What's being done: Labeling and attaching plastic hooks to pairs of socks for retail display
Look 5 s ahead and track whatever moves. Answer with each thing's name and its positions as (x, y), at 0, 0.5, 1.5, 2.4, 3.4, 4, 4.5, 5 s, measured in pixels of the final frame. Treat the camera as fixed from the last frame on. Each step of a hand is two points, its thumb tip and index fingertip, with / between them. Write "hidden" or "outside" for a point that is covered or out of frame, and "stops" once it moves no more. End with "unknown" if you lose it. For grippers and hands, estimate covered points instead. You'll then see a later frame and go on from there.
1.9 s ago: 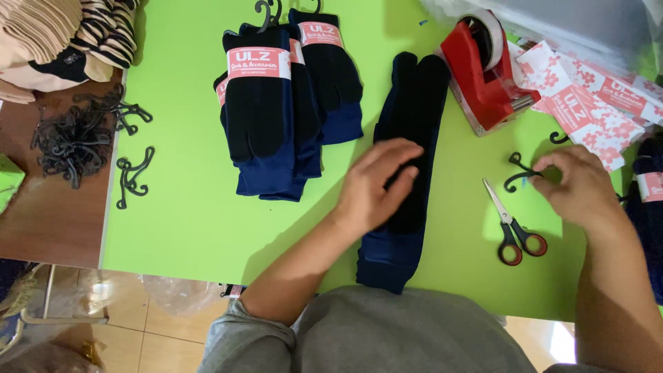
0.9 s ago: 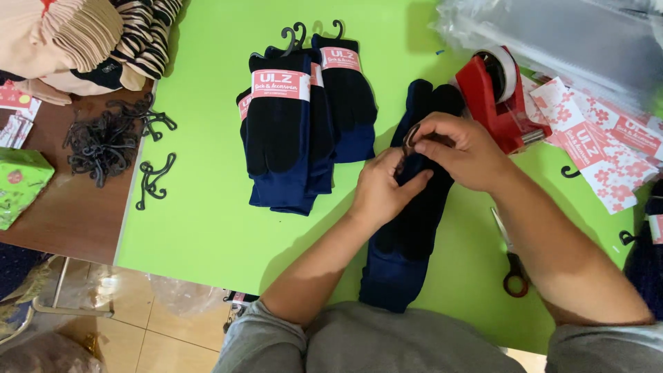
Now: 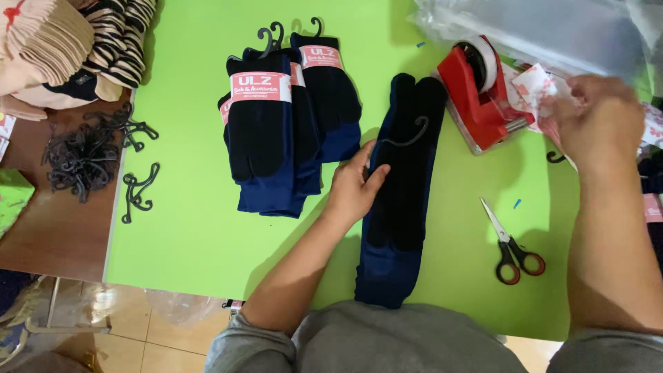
navy and black sock pair: (398, 202) (398, 207) (399, 208) (404, 161) (403, 162) (402, 163) (364, 162) (236, 127)
navy and black sock pair: hidden hidden hidden hidden hidden hidden (393, 228) (393, 194)
black plastic hook: (408, 135) (408, 135) (408, 135) (396, 243) (395, 245) (396, 247) (326, 161) (223, 35)
pink and white paper label: (544, 98) (568, 135) (402, 173) (394, 203) (401, 207) (399, 210) (365, 141) (225, 78)
left hand: (387, 167)/(374, 141) (355, 159)/(345, 137) (386, 174)/(375, 168) (379, 212)/(386, 197) (394, 216)/(402, 198) (397, 218)/(399, 198) (338, 165)/(327, 134) (237, 109)/(203, 82)
right hand: (556, 102)/(565, 88) (602, 107)/(597, 86) (428, 167)/(432, 140) (435, 203)/(427, 195) (530, 124)/(526, 125) (419, 200)/(413, 158) (436, 127)/(427, 97) (409, 88)/(411, 73)

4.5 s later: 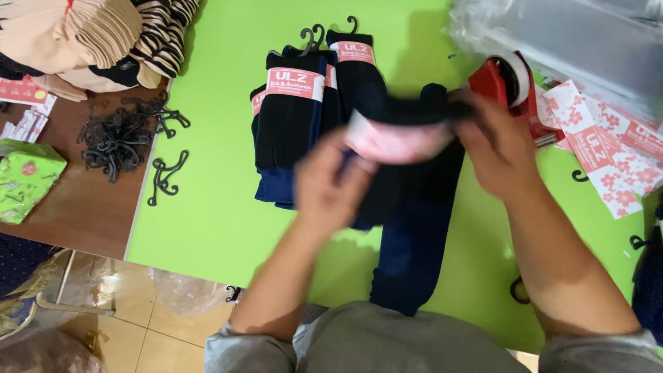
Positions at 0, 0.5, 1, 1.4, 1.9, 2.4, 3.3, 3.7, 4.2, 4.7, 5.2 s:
navy and black sock pair: (396, 161) (278, 117) (263, 130) stops
navy and black sock pair: (416, 228) (413, 199) (423, 174) (412, 215) (418, 229) (414, 215) (403, 226) (400, 235) (406, 235) (405, 240) (402, 229)
black plastic hook: (357, 161) (273, 32) (259, 54) stops
black plastic hook: (579, 176) (579, 176) (579, 176) (579, 176) (579, 176) (579, 176) (579, 176) (579, 176) (512, 187) (445, 190) (415, 162)
pink and white paper label: (399, 141) (272, 71) (264, 89) stops
pink and white paper label: hidden hidden hidden hidden hidden hidden hidden hidden hidden (625, 163) (653, 124)
left hand: (367, 163)/(360, 132) (274, 103)/(247, 74) (417, 166)/(415, 157) (399, 157)/(407, 151) (402, 225)/(418, 164) (396, 233)/(393, 219) (401, 194)/(389, 168) (395, 199)/(383, 178) (425, 193)/(408, 174) (426, 204)/(424, 190) (397, 191)/(383, 153)
right hand: (463, 135)/(456, 106) (435, 98)/(438, 83) (484, 84)/(488, 69) (415, 257)/(408, 240) (433, 212)/(433, 193) (444, 181)/(453, 159) (535, 208)/(531, 201) (570, 172)/(602, 156) (528, 198)/(529, 200) (478, 189)/(453, 186) (638, 154)/(631, 159)

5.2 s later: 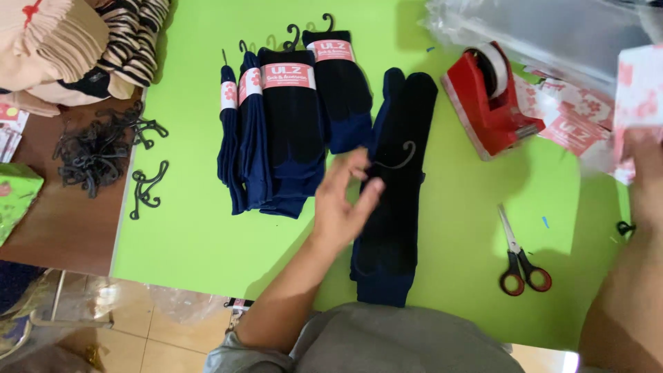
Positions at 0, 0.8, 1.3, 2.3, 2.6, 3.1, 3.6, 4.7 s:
navy and black sock pair: (388, 228) (393, 227) (410, 208) (394, 170) (392, 172) (393, 169) (392, 170) (312, 143)
navy and black sock pair: (404, 116) (404, 116) (404, 116) (404, 116) (404, 116) (404, 116) (404, 116) (338, 191)
black plastic hook: (399, 159) (399, 159) (461, 250) (397, 251) (394, 249) (395, 246) (397, 248) hidden
pink and white paper label: (637, 104) (396, 195) (385, 184) (396, 205) (396, 208) (395, 204) (396, 206) (310, 131)
left hand: (381, 190)/(366, 151) (374, 199)/(362, 191) (382, 197)/(389, 173) (387, 219)/(393, 200) (386, 223)/(392, 204) (386, 219)/(392, 200) (388, 218)/(390, 198) (286, 136)/(298, 124)
right hand: (623, 135)/(617, 140) (417, 200)/(424, 163) (457, 210)/(449, 205) (408, 216)/(408, 199) (516, 129)/(517, 114) (528, 157)/(517, 153) (425, 201)/(413, 172) (364, 154)/(361, 94)

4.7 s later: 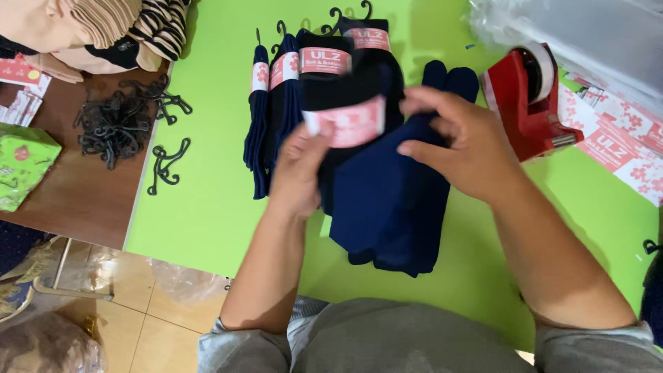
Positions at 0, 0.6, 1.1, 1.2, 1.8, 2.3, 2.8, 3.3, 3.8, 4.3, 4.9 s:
navy and black sock pair: (347, 135) (303, 119) stops
navy and black sock pair: (388, 186) (442, 194) (431, 197) (436, 179) (419, 196) (470, 144) (418, 194) (443, 181) (426, 231) (423, 230) (419, 230)
black plastic hook: hidden hidden hidden hidden hidden hidden hidden hidden (661, 252) (642, 236) (625, 222)
pink and white paper label: (347, 122) (296, 71) stops
left hand: (328, 125)/(339, 114) (376, 168)/(433, 175) (391, 203)/(419, 197) (392, 238)/(411, 214) (397, 246)/(393, 237) (419, 235)/(416, 226) (413, 275)/(395, 245) (439, 228)/(429, 179) (413, 170)/(427, 142) (441, 222)/(445, 183) (427, 176)/(411, 151)
right hand: (404, 151)/(409, 89) (488, 218)/(488, 210) (472, 110)/(485, 75) (469, 86)/(480, 51) (454, 95)/(455, 80) (502, 68)/(517, 41) (452, 83)/(440, 60) (496, 69)/(502, 32) (438, 278)/(418, 267) (615, 254)/(630, 247) (598, 249)/(608, 230)

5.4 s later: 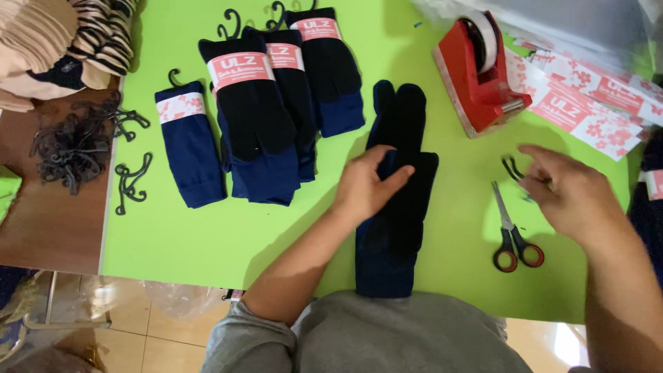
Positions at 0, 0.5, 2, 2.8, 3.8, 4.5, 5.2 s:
navy and black sock pair: (396, 216) (395, 219) (392, 199) (391, 196) (394, 147) stops
black plastic hook: (515, 171) (414, 164) (404, 122) (404, 122) (396, 221) (398, 225) (383, 226)
pink and white paper label: (570, 110) (570, 110) (423, 190) (398, 159) (391, 185) (389, 185) (398, 186)
left hand: (410, 168)/(394, 152) (419, 179)/(411, 160) (377, 177)/(379, 174) (363, 167)/(367, 161) (359, 193)/(378, 184) (385, 199)/(384, 176) (389, 200)/(391, 178)
right hand: (527, 183)/(523, 160) (429, 159)/(421, 159) (442, 177)/(440, 190) (429, 166)/(425, 156) (441, 183)/(435, 180) (458, 179)/(438, 182) (444, 160)/(435, 147)

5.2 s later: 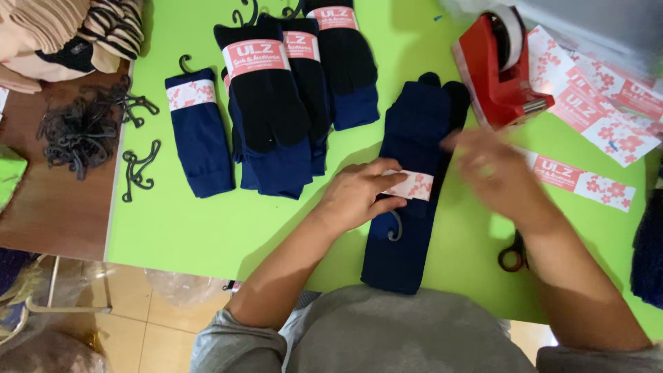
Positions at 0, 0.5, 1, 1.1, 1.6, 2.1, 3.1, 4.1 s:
navy and black sock pair: (412, 147) (411, 149) (407, 146) (409, 144) (438, 147) (394, 147) (281, 124) (281, 124)
navy and black sock pair: (396, 254) (396, 254) (396, 254) (396, 254) (396, 254) (405, 202) (427, 155) (421, 201)
black plastic hook: (395, 225) (404, 228) (404, 226) (404, 225) (476, 192) (390, 131) (252, 34) (252, 34)
pink and white paper label: (409, 184) (413, 184) (409, 183) (411, 182) (430, 145) (395, 162) (267, 81) (267, 81)
left hand: (402, 199)/(404, 177) (406, 196)/(410, 172) (406, 199)/(409, 175) (406, 198)/(411, 174) (410, 188)/(402, 130) (373, 149)/(371, 131) (401, 236)/(401, 216) (430, 181)/(431, 143)
right hand: (461, 161)/(453, 147) (545, 120)/(543, 117) (421, 181)/(419, 140) (434, 177)/(431, 135) (469, 161)/(455, 132) (448, 109)/(434, 82) (458, 22)/(469, 7) (419, 264)/(400, 245)

